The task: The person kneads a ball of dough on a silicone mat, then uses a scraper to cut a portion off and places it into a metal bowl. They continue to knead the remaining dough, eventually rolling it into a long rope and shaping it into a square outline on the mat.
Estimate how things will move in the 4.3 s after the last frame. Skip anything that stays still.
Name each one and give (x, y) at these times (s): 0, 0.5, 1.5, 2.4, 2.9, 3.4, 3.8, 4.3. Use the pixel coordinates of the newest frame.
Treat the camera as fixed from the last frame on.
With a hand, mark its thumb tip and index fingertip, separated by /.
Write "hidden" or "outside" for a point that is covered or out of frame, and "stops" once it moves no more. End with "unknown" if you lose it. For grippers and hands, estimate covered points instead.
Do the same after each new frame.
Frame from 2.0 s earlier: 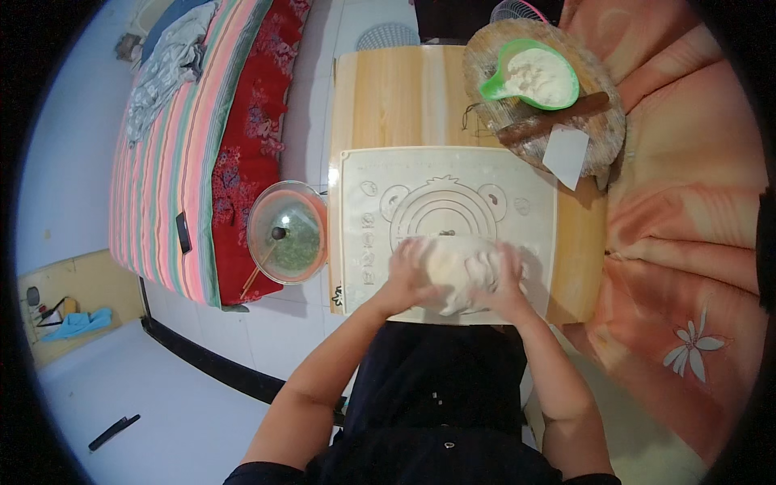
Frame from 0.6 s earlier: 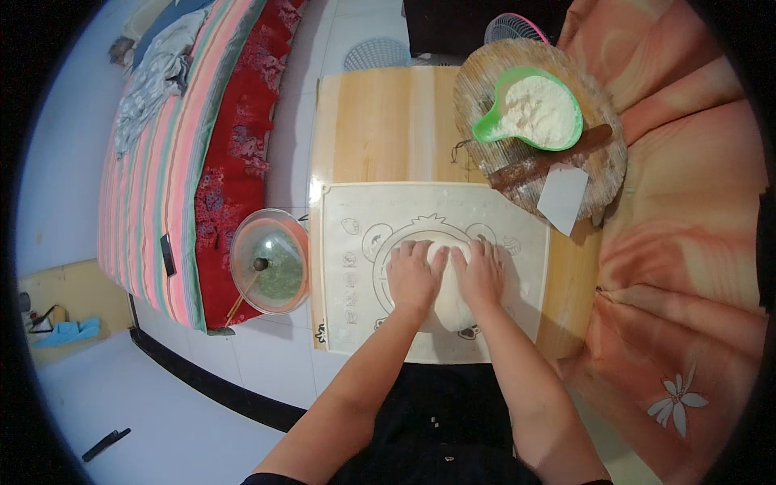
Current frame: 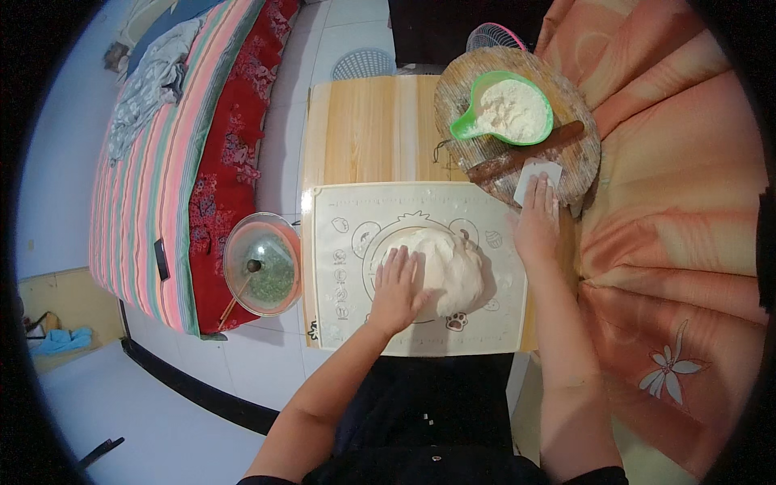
large white dough lump: (439, 272) (439, 273) (434, 301) (426, 273) (425, 322) (425, 283) (433, 319) (428, 300)
white plastic dough scraper: (537, 182) (535, 262) hidden hidden (503, 269) stops
left hand: (431, 292)/(415, 252) (428, 319)/(419, 254) (424, 279)/(413, 286) (409, 229)/(404, 231) (419, 333)/(419, 312) (411, 254)/(407, 242) (428, 349)/(426, 296) (417, 298)/(419, 266)
right hand: (522, 209)/(534, 179) (544, 275)/(547, 262) (437, 279)/(451, 261) (429, 226)/(440, 227) (433, 337)/(433, 315) (431, 251)/(437, 242) (444, 352)/(442, 296) (442, 293)/(434, 263)

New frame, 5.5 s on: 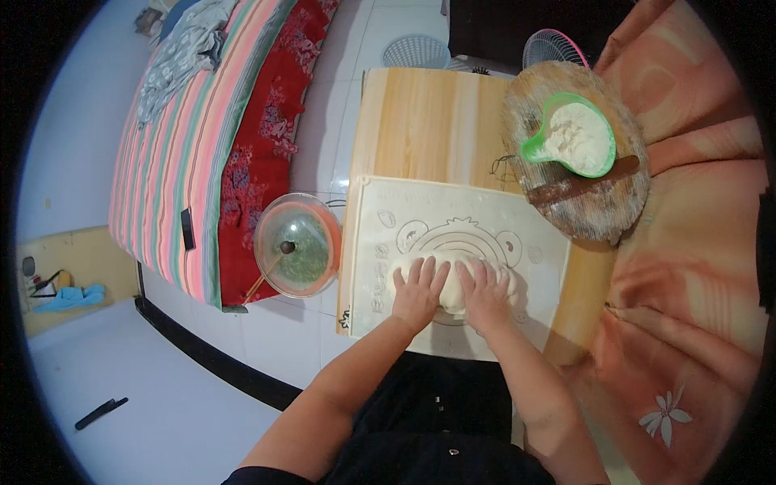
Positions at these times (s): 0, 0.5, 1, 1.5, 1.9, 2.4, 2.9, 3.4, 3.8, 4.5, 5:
large white dough lump: (452, 285) (458, 252) (456, 308) (464, 262) (450, 273) (451, 288) (463, 282) (467, 280) (457, 277) stops
white plastic dough scraper: (542, 284) (542, 284) (542, 284) (542, 284) (542, 284) (542, 284) (542, 284) (541, 283) (501, 327) (460, 325) (434, 318)
left hand: (433, 296)/(444, 263) (441, 254)/(445, 222) (435, 323)/(448, 295) (447, 285)/(449, 238) (431, 303)/(437, 250) (417, 311)/(428, 275) (420, 312)/(414, 262) (427, 312)/(421, 254) (462, 319)/(458, 278) (354, 257)/(355, 244) (366, 270)/(368, 245)
right hand: (469, 294)/(462, 266) (469, 252)/(468, 222) (465, 321)/(467, 295) (477, 295)/(479, 242) (449, 312)/(453, 257) (472, 301)/(458, 276) (532, 298)/(564, 278) (539, 291)/(566, 272) (509, 320)/(515, 306) (473, 318)/(483, 301) (454, 313)/(464, 293)

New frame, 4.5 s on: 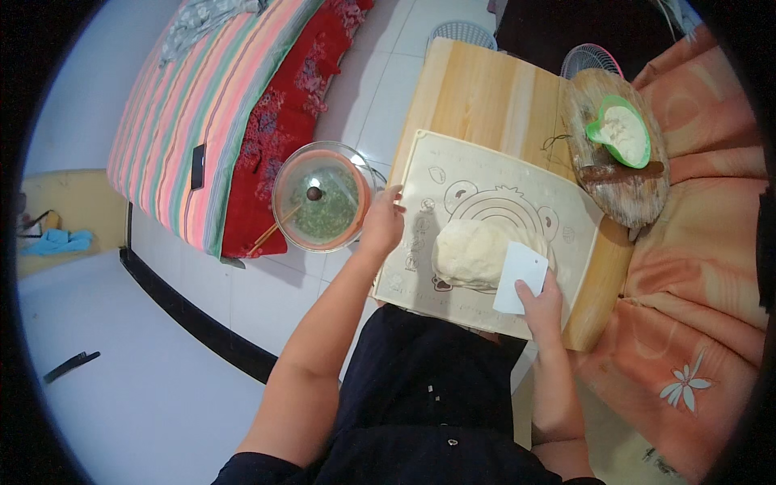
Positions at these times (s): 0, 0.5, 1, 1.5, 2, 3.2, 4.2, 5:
large white dough lump: (478, 253) (478, 253) (478, 253) (491, 253) (494, 256) (510, 253) (506, 249) (503, 253)
white plastic dough scraper: (520, 278) (497, 268) (493, 275) (501, 270) (489, 241) hidden hidden hidden
left hand: (398, 207)/(401, 194) (410, 222)/(411, 200) (382, 213)/(379, 202) (470, 261)/(462, 224) (467, 273)/(463, 229) (453, 285)/(452, 260) (460, 275)/(451, 243) (431, 297)/(424, 274)
right hand: (518, 281)/(526, 267) (502, 273)/(509, 257) (499, 281)/(506, 264) (506, 274)/(516, 264) (495, 256)/(509, 246) (479, 227)/(486, 218) (477, 250)/(484, 245) (470, 278)/(476, 271)

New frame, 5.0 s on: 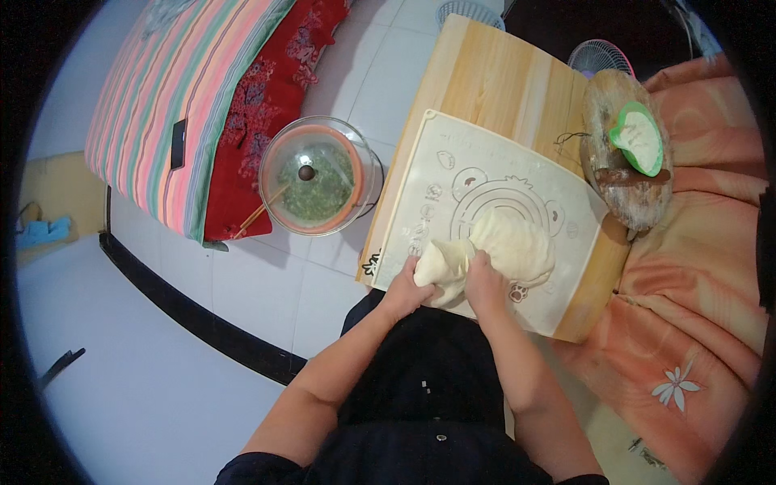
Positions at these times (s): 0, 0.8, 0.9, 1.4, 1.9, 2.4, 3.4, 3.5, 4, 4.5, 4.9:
white dough portion: (441, 269) (429, 280) (430, 283) (401, 290) (458, 179) stops
white plastic dough scraper: hidden (481, 282) (470, 274) (465, 261) (535, 275) (517, 235) (525, 257) (510, 258) (489, 236) (507, 272) (477, 253)
left hand: (433, 288)/(425, 262) (410, 299)/(404, 278) (410, 303)/(405, 280) (378, 310)/(368, 264) (454, 217)/(428, 176) (500, 258)/(503, 209) (487, 277)/(466, 226) (489, 261)/(482, 210) (476, 296)/(479, 277) (463, 297)/(466, 245) (465, 311)/(452, 280)
right hand: (474, 269)/(479, 261) (487, 295)/(494, 295) (474, 294)/(481, 293) (466, 275)/(473, 259) (545, 282)/(552, 276) (525, 243)/(532, 235) (533, 261)/(541, 251) (517, 267)/(525, 257) (493, 252)/(497, 247) (515, 290)/(523, 280) (484, 276)/(485, 268)

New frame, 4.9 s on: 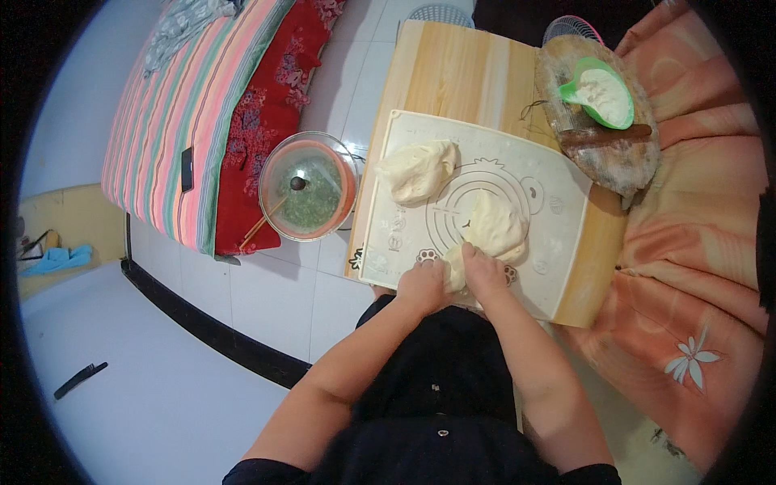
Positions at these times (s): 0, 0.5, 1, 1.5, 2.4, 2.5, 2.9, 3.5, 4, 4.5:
large white dough lump: (498, 227) (498, 227) (498, 227) (498, 227) (498, 227) (498, 227) (502, 227) (513, 226) (637, 151) (603, 110)
small white dough portion: (455, 268) (439, 241) (430, 232) (439, 240) stops
white plastic dough scraper: (464, 241) (525, 266) (542, 272) (538, 257) stops
round woven straw lid: (598, 115) (598, 115) (598, 115) (598, 115) (575, 112) (562, 105) (467, 76) (412, 71) (410, 74) (398, 74)
green flour scoop: (600, 93) (600, 93) (600, 93) (600, 93) (567, 92) (551, 85) (426, 59) (364, 67) (351, 75) (337, 80)
dark wooden rolling pin: (606, 136) (606, 136) (606, 136) (606, 136) (583, 140) (568, 130) (465, 98) (412, 96) (406, 101) (397, 102)
left hand: (451, 297)/(437, 268) (431, 263)/(415, 232) (421, 272)/(407, 228) (488, 199)/(480, 175) (502, 119)/(497, 111) (481, 111)/(477, 103) (368, 100)/(369, 95) (316, 114)/(318, 106) (308, 127)/(316, 120) (301, 135)/(308, 126)
right hand: (470, 262)/(470, 254) (533, 268)/(538, 262) (560, 270)/(576, 256) (570, 247)/(570, 231) (576, 254)/(576, 246) (557, 258)/(558, 249) (489, 253)/(524, 229) (506, 239)/(520, 222) (621, 179)/(619, 163) (581, 126)/(598, 120)

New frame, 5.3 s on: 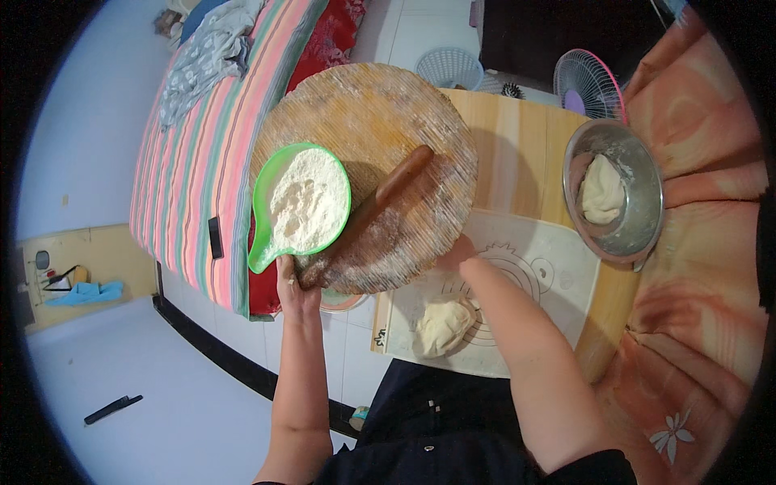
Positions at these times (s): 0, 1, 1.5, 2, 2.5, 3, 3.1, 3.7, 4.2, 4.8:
large white dough lump: (601, 189) (601, 189) (570, 192) (601, 205) hidden hidden hidden hidden hidden hidden
small white dough portion: (443, 327) (443, 327) (443, 327) (443, 327) (443, 327) (443, 327) (392, 329) (406, 306) (428, 306) (427, 306)
white plastic dough scraper: (520, 352) (520, 352) (520, 352) (520, 352) (520, 352) (520, 352) (520, 352) (487, 365) (499, 355) hidden
round woven straw lid: (364, 179) (380, 165) (388, 176) (441, 173) (565, 213) stops
green flour scoop: (302, 201) (308, 189) (315, 193) (356, 182) (546, 202) stops
dark wooden rolling pin: (366, 215) (380, 209) (389, 227) (432, 238) (562, 264) (553, 252) stops
left hand: (284, 250)/(287, 234) (289, 235)/(299, 219) (294, 235)/(305, 221) (326, 221)/(335, 204) (470, 208)/(470, 193) (400, 316)/(377, 279) (404, 353)/(383, 310) (393, 326)/(398, 286) (408, 315)/(410, 289) (401, 294)/(409, 274)
right hand: (417, 249)/(414, 229) (592, 215)/(629, 212) (578, 213)/(583, 175) (587, 237)/(590, 215) (632, 274)/(636, 268) (571, 328)/(584, 317) (514, 354)/(530, 336) (474, 359)/(492, 339) (507, 344)/(519, 324) (507, 351)/(523, 329)

